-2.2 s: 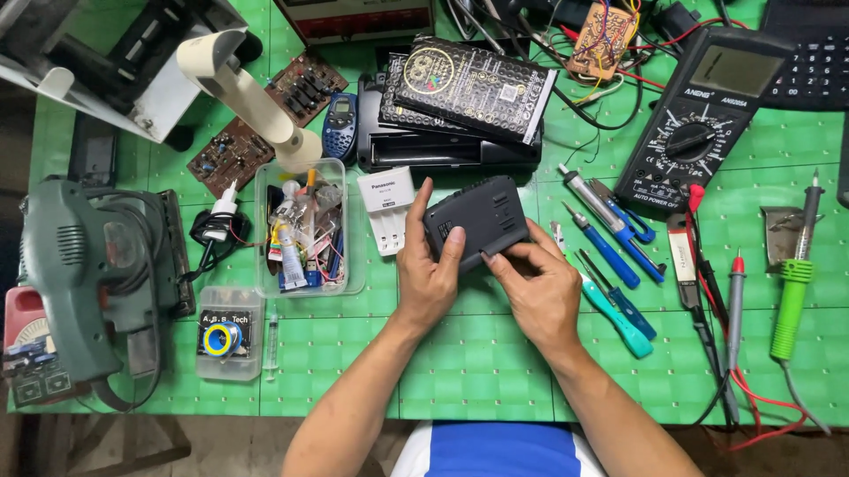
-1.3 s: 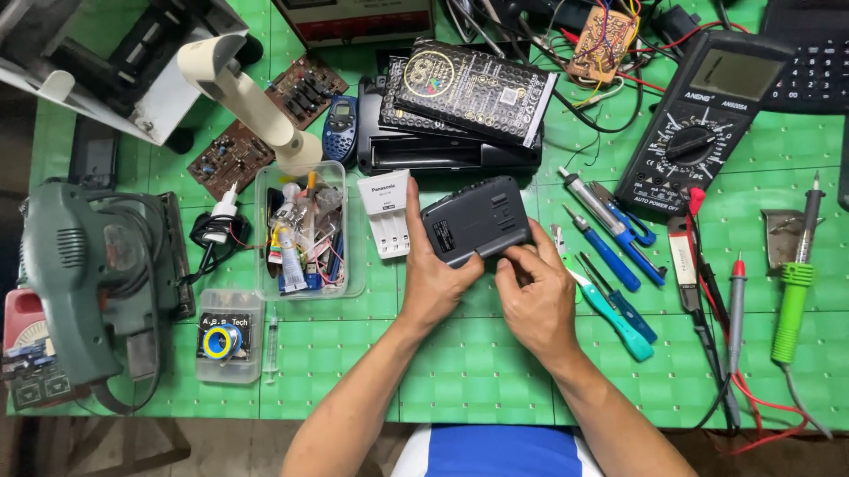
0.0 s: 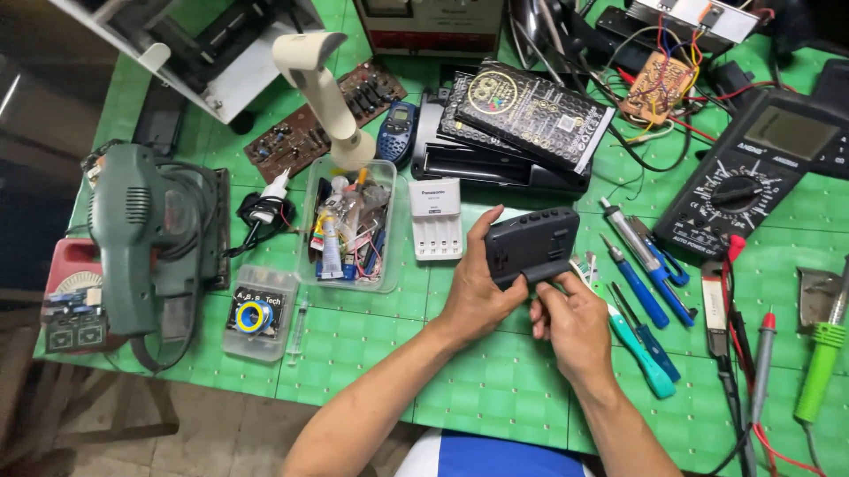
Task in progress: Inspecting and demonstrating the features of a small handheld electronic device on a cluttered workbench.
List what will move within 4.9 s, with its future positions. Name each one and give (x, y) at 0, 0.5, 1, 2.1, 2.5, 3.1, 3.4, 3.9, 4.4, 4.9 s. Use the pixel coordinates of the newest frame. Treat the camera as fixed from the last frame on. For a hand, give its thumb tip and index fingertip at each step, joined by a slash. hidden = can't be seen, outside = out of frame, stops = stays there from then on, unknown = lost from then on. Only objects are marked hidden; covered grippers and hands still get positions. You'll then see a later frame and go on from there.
dark gray portable cassette player: (532, 246) (532, 248) (527, 244) (529, 242) (535, 245) (530, 238) (525, 240) (526, 239) (520, 235) (514, 237)
left hand: (520, 280)/(495, 204) (520, 283)/(496, 206) (523, 281)/(498, 211) (513, 277)/(488, 206) (530, 281)/(495, 214) (513, 273)/(488, 202) (512, 273)/(487, 207) (507, 271)/(478, 208) (510, 270)/(472, 207) (520, 271)/(472, 214)
right hand: (542, 287)/(533, 275) (537, 284)/(531, 279) (535, 279)/(531, 267) (544, 279)/(533, 273) (545, 276)/(541, 278) (549, 278)/(535, 281) (533, 275)/(530, 274) (549, 265)/(535, 270) (543, 276)/(527, 271) (532, 293)/(533, 267)

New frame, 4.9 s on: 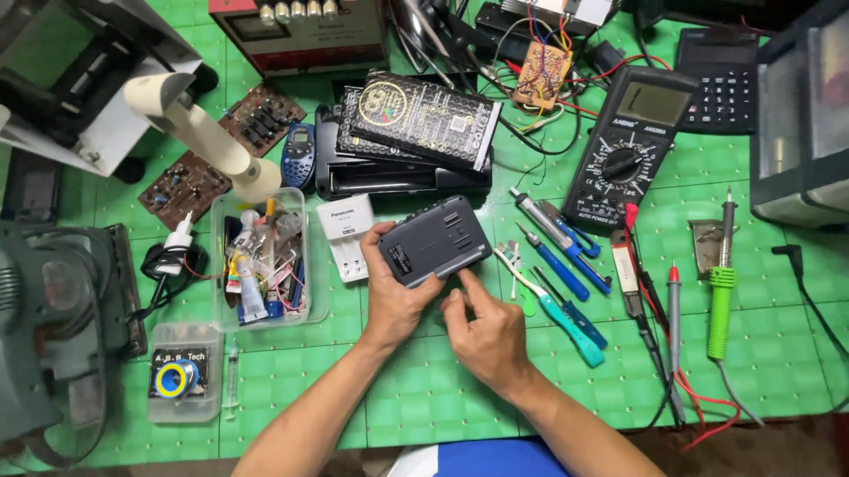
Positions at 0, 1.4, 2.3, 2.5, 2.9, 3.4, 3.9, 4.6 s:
dark gray portable cassette player: (434, 241) (439, 239) (444, 249) (445, 252) (450, 260) (448, 258) (446, 246) (440, 247)
left hand: (445, 274)/(389, 226) (444, 273)/(399, 224) (431, 269)/(407, 227) (427, 265)/(408, 225) (429, 265)/(417, 226) (434, 263)/(415, 221) (461, 281)/(410, 225) (446, 283)/(398, 224)
right hand: (456, 295)/(453, 269) (455, 278)/(461, 259) (465, 280)/(447, 263) (456, 294)/(446, 269) (455, 296)/(443, 276) (459, 295)/(463, 277) (472, 277)/(471, 271) (469, 287)/(462, 272)

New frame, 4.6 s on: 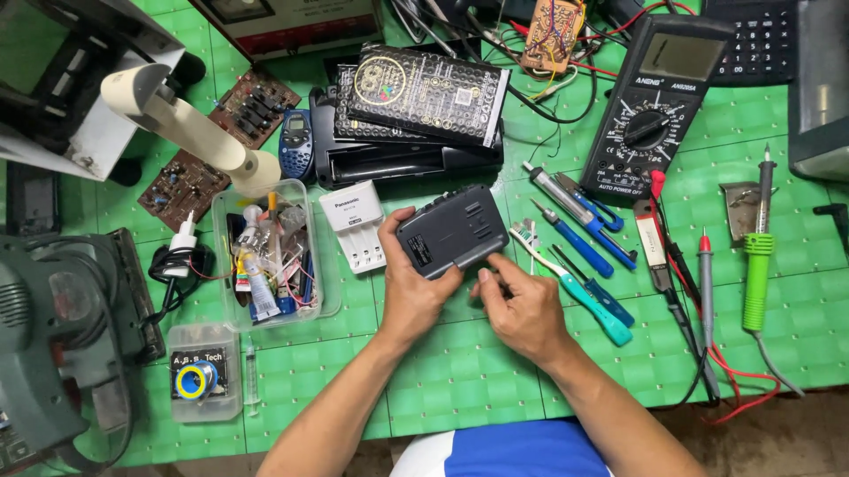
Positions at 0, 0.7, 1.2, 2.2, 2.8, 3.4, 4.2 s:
dark gray portable cassette player: (452, 232) (456, 234) (460, 236) (453, 232) (458, 233) (471, 230) (475, 235)
left hand: (460, 269)/(407, 210) (465, 269)/(417, 219) (465, 273)/(420, 221) (459, 267)/(410, 214) (462, 269)/(414, 215) (454, 252)/(423, 211) (449, 248)/(429, 197)
right hand: (485, 273)/(477, 258) (484, 272)/(471, 260) (488, 274)/(474, 262) (483, 281)/(474, 259) (483, 268)/(471, 261) (500, 252)/(492, 253) (516, 269)/(512, 247)

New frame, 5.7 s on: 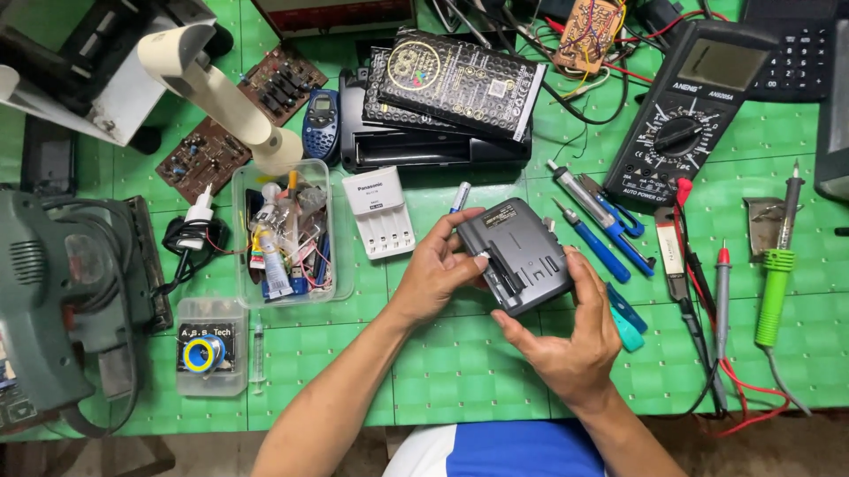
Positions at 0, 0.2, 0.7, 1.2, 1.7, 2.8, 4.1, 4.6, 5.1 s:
dark gray portable cassette player: (515, 254) (511, 255) (461, 262) (462, 263) (463, 264) stops
dark blue-handled screwdriver with black shaft: (616, 297) (616, 297) (616, 297) (616, 297) (610, 292) (478, 330) stops
left hand: (486, 259)/(482, 212) (466, 242)/(476, 206) (405, 220)/(461, 196) (406, 219)/(468, 196) (406, 216)/(468, 200) (413, 221)/(470, 198) stops
right hand: (496, 310)/(576, 261) (495, 314)/(573, 259) (461, 340)/(513, 268) (631, 305)/(628, 297) (616, 302)/(626, 296) (485, 357)/(461, 318) (478, 353)/(457, 319) stops

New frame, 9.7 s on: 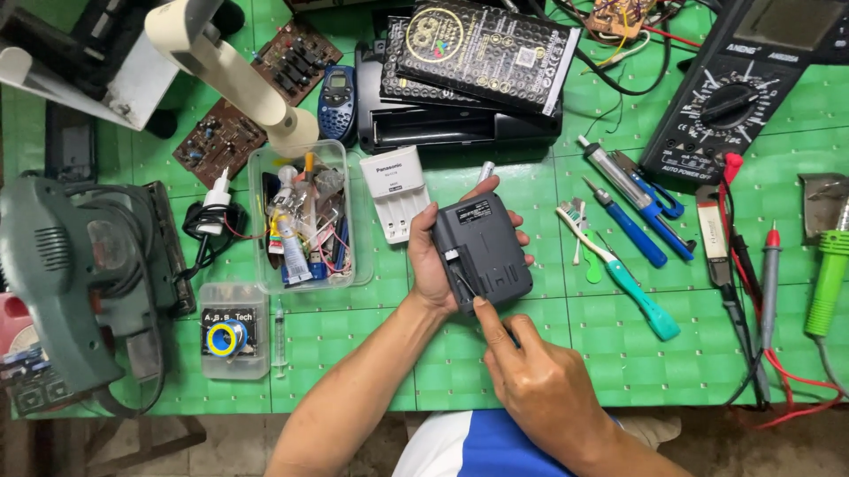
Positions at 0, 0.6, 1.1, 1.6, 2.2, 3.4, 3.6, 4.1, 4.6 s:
right hand: (495, 346)/(477, 302) (496, 347)/(479, 304) (497, 346)/(478, 305) (495, 344)/(477, 305) (494, 351)/(479, 305) (503, 342)/(482, 303) (506, 343)/(486, 305) (502, 341)/(480, 303) (511, 339)/(482, 305)

